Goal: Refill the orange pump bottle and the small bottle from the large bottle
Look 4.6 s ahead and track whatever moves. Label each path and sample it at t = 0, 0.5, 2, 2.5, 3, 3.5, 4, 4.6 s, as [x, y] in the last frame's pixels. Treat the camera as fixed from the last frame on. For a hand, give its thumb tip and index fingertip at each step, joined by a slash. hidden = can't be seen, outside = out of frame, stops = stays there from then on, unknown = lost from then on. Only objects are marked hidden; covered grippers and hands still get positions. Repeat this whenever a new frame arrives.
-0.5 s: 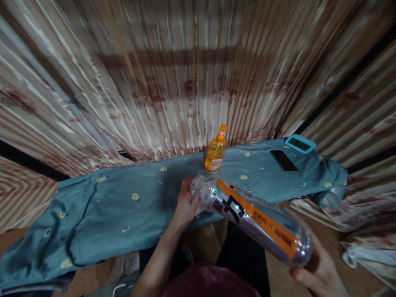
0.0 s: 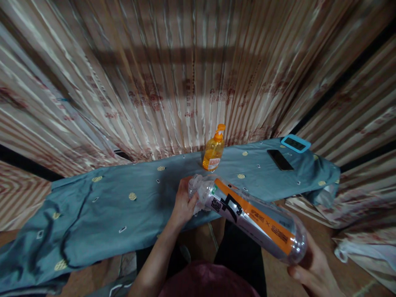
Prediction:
right hand: [288, 264]/[277, 213] [288, 265]/[277, 211] [284, 256]/[279, 217] [283, 256]/[277, 218] [276, 260]/[279, 218] [276, 260]/[281, 219] [280, 258]/[280, 219] [279, 262]/[279, 220]

